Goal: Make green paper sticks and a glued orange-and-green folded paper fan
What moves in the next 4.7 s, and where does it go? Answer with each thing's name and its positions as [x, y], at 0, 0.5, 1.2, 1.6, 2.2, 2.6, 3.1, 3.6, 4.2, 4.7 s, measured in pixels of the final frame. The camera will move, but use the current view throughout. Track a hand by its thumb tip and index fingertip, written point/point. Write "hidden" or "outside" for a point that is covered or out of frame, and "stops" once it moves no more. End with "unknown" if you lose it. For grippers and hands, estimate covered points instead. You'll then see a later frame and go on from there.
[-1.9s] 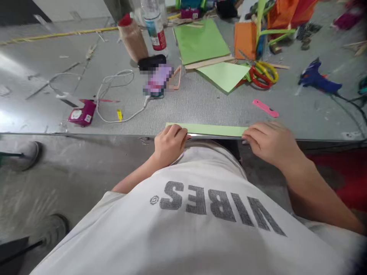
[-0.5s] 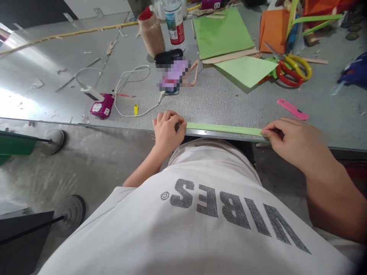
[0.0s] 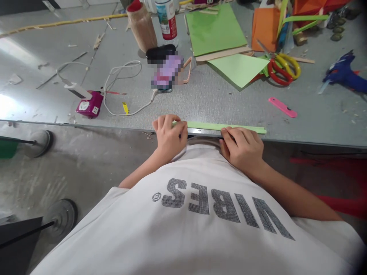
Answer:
long light-green paper strip: [216, 127] [215, 126] [215, 126] [217, 128] [215, 131] [216, 128] [217, 134] [219, 81] [210, 96] [207, 95]
left hand: [183, 126]/[185, 126] [211, 142]/[215, 128] [209, 142]/[212, 126] [218, 135]/[216, 132] [209, 127]/[205, 132] [201, 125]/[203, 129] [204, 132]/[198, 137] [211, 83]/[204, 89] [210, 96]/[203, 102] [194, 98]/[194, 100]
right hand: [222, 142]/[218, 132] [217, 142]/[213, 129] [222, 143]/[227, 126] [235, 136]/[233, 132] [244, 132]/[241, 137] [250, 132]/[236, 126] [237, 136]/[234, 136] [228, 79]/[226, 86] [213, 95]/[213, 99] [218, 91]/[216, 93]

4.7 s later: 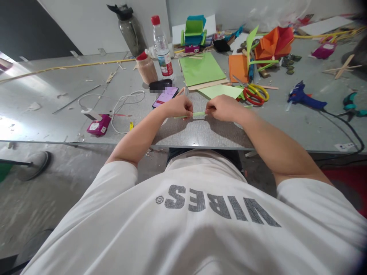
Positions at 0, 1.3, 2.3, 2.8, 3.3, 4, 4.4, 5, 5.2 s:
long light-green paper strip: [199, 115] [193, 123] [197, 115] [196, 118] [193, 123] [190, 124] [188, 124] [191, 116] [192, 115]
left hand: [188, 117]/[188, 118] [203, 123]/[199, 125] [204, 113]/[203, 118] [205, 114]/[204, 117] [208, 111]/[205, 116] [207, 109]/[203, 114] [207, 108]/[203, 112] [206, 110]/[207, 102] [204, 109]/[204, 110]
right hand: [208, 112]/[206, 113] [212, 115]/[210, 119] [226, 88]/[230, 93] [212, 95]/[222, 97] [206, 101]/[216, 101] [205, 89]/[222, 100] [202, 91]/[219, 102] [208, 89]/[222, 98] [210, 87]/[223, 97]

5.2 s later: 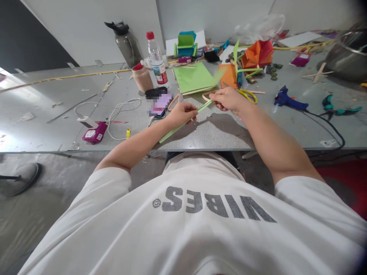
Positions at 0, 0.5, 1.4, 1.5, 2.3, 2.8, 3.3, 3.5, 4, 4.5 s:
blue hot glue gun: [289, 100] [289, 100] hidden hidden [213, 94] [216, 98] [218, 98] [218, 98] [222, 95] [228, 90]
left hand: [198, 113]/[198, 114] [194, 116]/[197, 118] [195, 114]/[195, 116] [195, 111]/[194, 114] stops
right hand: [202, 93]/[215, 101] [245, 65]/[242, 76] unknown

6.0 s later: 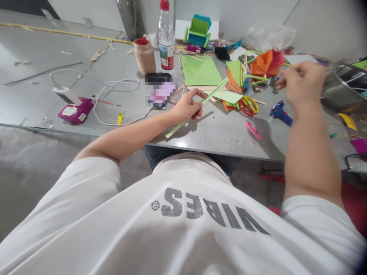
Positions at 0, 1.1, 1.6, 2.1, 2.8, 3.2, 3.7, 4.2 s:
long light-green paper strip: [198, 108] [197, 114] [190, 123] [186, 125] [183, 123] [185, 121] [188, 125] [191, 119]
left hand: [200, 106]/[205, 99] [202, 109]/[203, 110] [206, 108]/[205, 116] [204, 109]/[202, 115] [202, 111]/[202, 113] [201, 110]/[202, 111] [204, 108]/[203, 113] [204, 114]/[207, 113]
right hand: [285, 71]/[275, 77] [214, 91]/[222, 97] [205, 102]/[212, 106] [200, 102]/[209, 108] [206, 96]/[212, 104] [215, 91]/[220, 98] [210, 93]/[217, 101] [217, 89]/[222, 100]

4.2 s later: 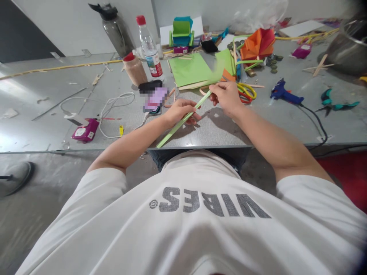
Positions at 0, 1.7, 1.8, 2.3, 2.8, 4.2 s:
long light-green paper strip: [185, 118] [195, 99] [194, 96] stops
blue hot glue gun: [285, 93] [251, 78] [233, 72] [220, 84] [220, 84] [217, 88]
left hand: [196, 111]/[199, 109] [191, 109]/[194, 106] [189, 106]/[192, 105] stops
right hand: [205, 84]/[211, 93] [242, 88]/[245, 83] [222, 83]/[229, 84] [216, 84]/[218, 95] [211, 86]/[218, 96] [208, 90]/[210, 94]

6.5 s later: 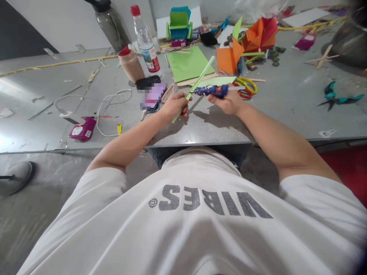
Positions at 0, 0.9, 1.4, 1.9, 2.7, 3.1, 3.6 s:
long light-green paper strip: [193, 90] [193, 89] [190, 87] [196, 87] [202, 92] [200, 96] [200, 97]
blue hot glue gun: [212, 91] [221, 80] [282, 69] [287, 86] stops
left hand: [187, 102]/[190, 101] [186, 103]/[190, 100] [187, 93]/[190, 102] [191, 100]/[194, 105] [196, 105]/[198, 110] [195, 106]/[197, 111] [194, 108]/[196, 113]
right hand: [202, 96]/[213, 101] [211, 85]/[215, 91] [284, 82]/[285, 73] [299, 94]/[293, 81] [188, 96]/[200, 103] [195, 87]/[205, 95] [205, 85]/[210, 89]

